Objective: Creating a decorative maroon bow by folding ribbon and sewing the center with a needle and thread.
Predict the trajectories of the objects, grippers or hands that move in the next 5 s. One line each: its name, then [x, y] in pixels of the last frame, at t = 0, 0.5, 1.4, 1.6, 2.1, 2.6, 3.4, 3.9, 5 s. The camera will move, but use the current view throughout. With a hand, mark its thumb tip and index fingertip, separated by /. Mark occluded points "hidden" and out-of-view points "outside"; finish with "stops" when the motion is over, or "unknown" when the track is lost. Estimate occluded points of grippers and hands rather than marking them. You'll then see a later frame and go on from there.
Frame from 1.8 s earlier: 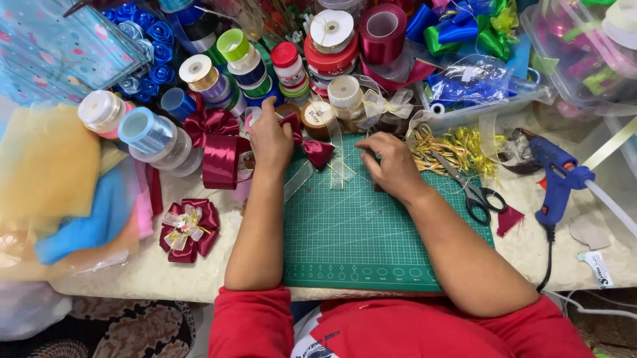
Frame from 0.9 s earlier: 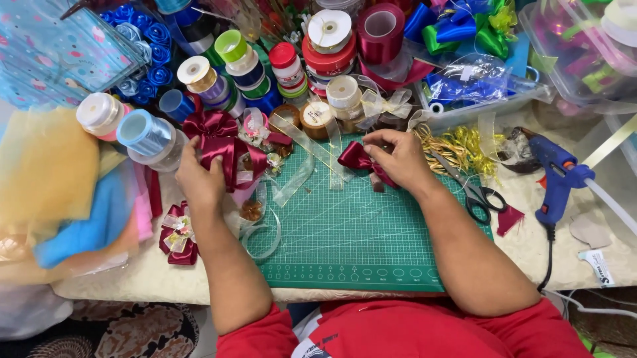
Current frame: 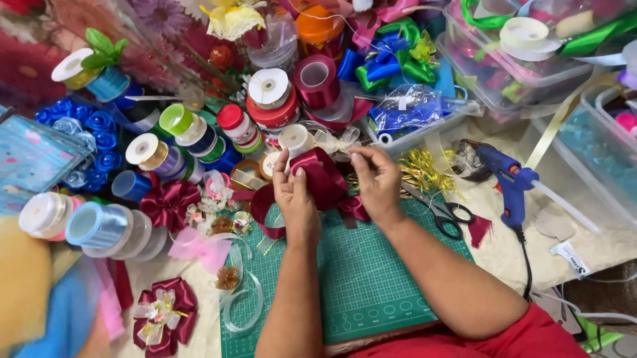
maroon satin ribbon loop: [318, 177] [330, 173] [336, 167] [338, 169] [333, 173] [325, 179] [328, 177] [228, 178] [269, 241]
small maroon satin bow: [348, 207] [348, 207] [348, 207] [348, 207] [348, 207] [348, 207] [348, 207] [334, 212] hidden
left hand: [301, 173]/[286, 155] [296, 172]/[279, 153] [328, 175]/[326, 158] [336, 179]/[334, 159] [329, 173]/[327, 164] [324, 172]/[323, 169] [327, 175]/[327, 171] [225, 183]/[224, 187] [267, 245]/[267, 244]
right hand: [354, 154]/[348, 150] [337, 167]/[335, 158] [349, 157]/[349, 150] [338, 160]/[343, 156] [335, 165]/[344, 161] [326, 172]/[330, 169] [323, 171]/[330, 170] [323, 215]/[329, 205] [302, 208]/[303, 205]

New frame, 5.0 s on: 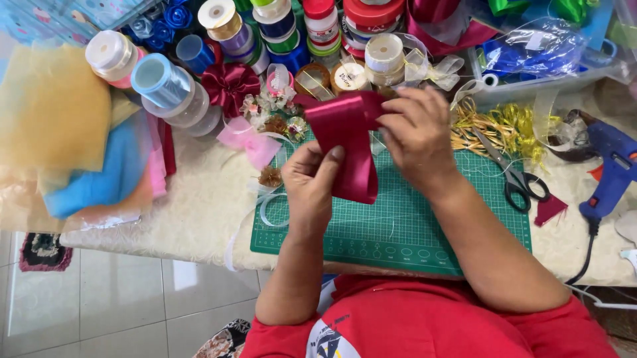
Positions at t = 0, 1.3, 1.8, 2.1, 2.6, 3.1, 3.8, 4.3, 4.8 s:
maroon satin ribbon loop: [344, 145] [368, 155] stops
needle with white thread: hidden [393, 169] [401, 132] [441, 130] [514, 126] [468, 146] [392, 171] [404, 171] hidden
left hand: [339, 149]/[338, 148] [397, 158]/[401, 171] [424, 67]/[407, 88] outside [456, 34]/[492, 16] [401, 159]/[433, 99] [370, 168]/[451, 142] [397, 168]/[451, 142] [418, 196]/[441, 177]
right hand: [380, 125]/[382, 123] [397, 176]/[395, 166] [389, 212]/[379, 205] [387, 204]/[375, 195] [503, 144]/[507, 140] [471, 147]/[473, 144] [404, 175]/[398, 161] [417, 178]/[410, 162] [446, 151]/[444, 151]

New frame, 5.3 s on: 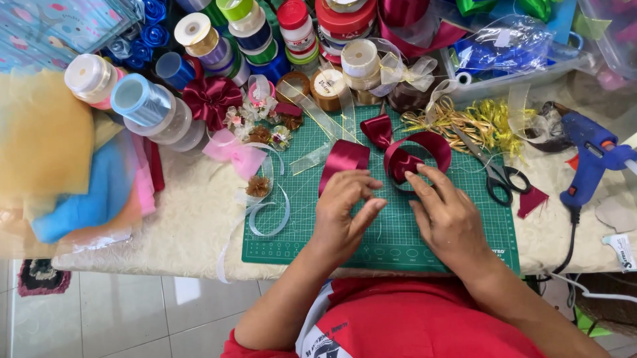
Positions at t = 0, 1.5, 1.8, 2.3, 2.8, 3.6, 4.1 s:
maroon satin ribbon loop: [418, 160] [370, 179] [370, 181] [380, 158] [376, 117] [353, 130] [361, 142]
left hand: [386, 200]/[374, 207] [334, 156]/[331, 142] [341, 178]/[336, 179] [345, 172]/[358, 160] [358, 124]/[360, 92] [339, 119]/[343, 123] [335, 110]/[337, 121]
right hand: [414, 198]/[407, 175] [405, 200]/[401, 184] [393, 203]/[395, 191] [393, 197]/[394, 193] [397, 129]/[410, 111] [384, 157]/[394, 139] [367, 195]/[371, 173]

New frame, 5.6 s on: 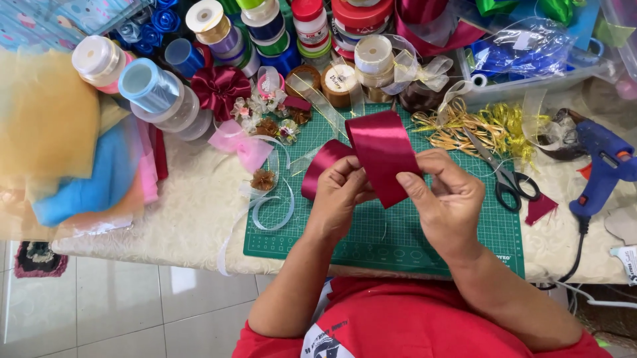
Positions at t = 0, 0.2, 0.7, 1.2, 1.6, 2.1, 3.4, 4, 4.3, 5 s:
maroon satin ribbon loop: [384, 157] [390, 153] [408, 155] [382, 174] [372, 178] [386, 177] [372, 186] stops
needle with white thread: hidden hidden hidden hidden hidden hidden [450, 144] [465, 151] [472, 154] [454, 134]
left hand: [370, 169]/[370, 168] [377, 169]/[373, 163] [398, 186]/[401, 156] [377, 178]/[370, 185] [364, 179]/[354, 159] [383, 163]/[377, 147] [415, 139]/[414, 142] [410, 132]/[394, 87] [431, 146]/[428, 112] [434, 133]/[427, 134]
right hand: [399, 172]/[402, 171] [415, 159]/[419, 156] [419, 152]/[425, 149] [393, 182]/[401, 163] [497, 165]/[496, 152] [501, 156]/[504, 162] [500, 153]/[492, 141] [485, 167]/[488, 163] [483, 151]/[482, 155] [476, 139]/[477, 134]

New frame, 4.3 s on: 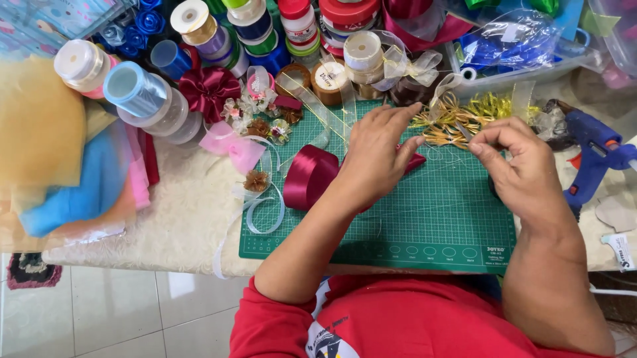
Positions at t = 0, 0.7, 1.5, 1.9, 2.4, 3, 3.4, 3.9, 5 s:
needle with white thread: [464, 145] [445, 126] [396, 52] [410, 66] [413, 37] [410, 36] [400, 21] [388, 52] [399, 63]
left hand: [422, 139]/[418, 105] [424, 126]/[418, 126] [378, 49]/[369, 63] [419, 79]/[409, 62] [397, 36]/[406, 43] [388, 25]/[401, 36] [379, 14]/[406, 16] [388, 46]/[387, 46] [389, 69]/[391, 65]
right hand: [475, 142]/[474, 146] [468, 130]/[468, 125] [407, 51]/[410, 51] [416, 69]/[411, 62] [426, 24]/outside [413, 44]/[425, 33] [424, 17]/[428, 26] [394, 39]/[399, 45] [406, 59]/[424, 22]

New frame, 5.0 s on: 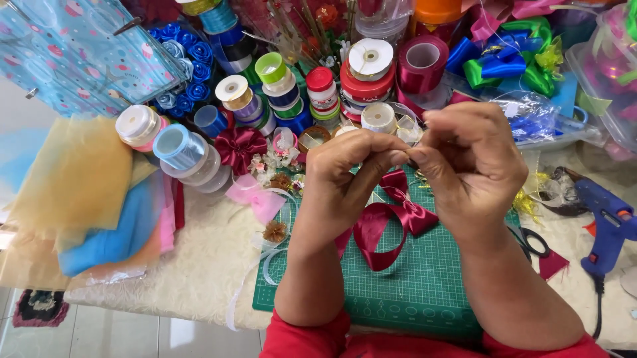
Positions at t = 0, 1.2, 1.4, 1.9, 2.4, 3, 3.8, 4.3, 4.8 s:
maroon satin ribbon loop: [379, 237] [379, 237] [379, 237] [379, 237] [379, 237] [379, 237] [379, 237] [383, 252] [411, 174]
needle with white thread: [411, 150] [420, 138] [420, 137] [418, 136] [420, 127] [435, 114] hidden hidden [486, 110]
left hand: [402, 155]/[404, 151] [423, 157]/[426, 136] [417, 151]/[417, 132] [401, 141]/[414, 137] [396, 125]/[393, 126] [347, 129]/[345, 133] [367, 175]/[374, 168] [428, 235]/[397, 202] [402, 176]/[410, 115]
right hand: [417, 148]/[431, 121] [427, 139]/[416, 141] [428, 140]/[414, 135] [425, 140]/[420, 146] [438, 123]/[446, 126] [533, 99]/[521, 96] [558, 111]/[549, 109] [562, 122]/[551, 112] [528, 109]/[522, 99]

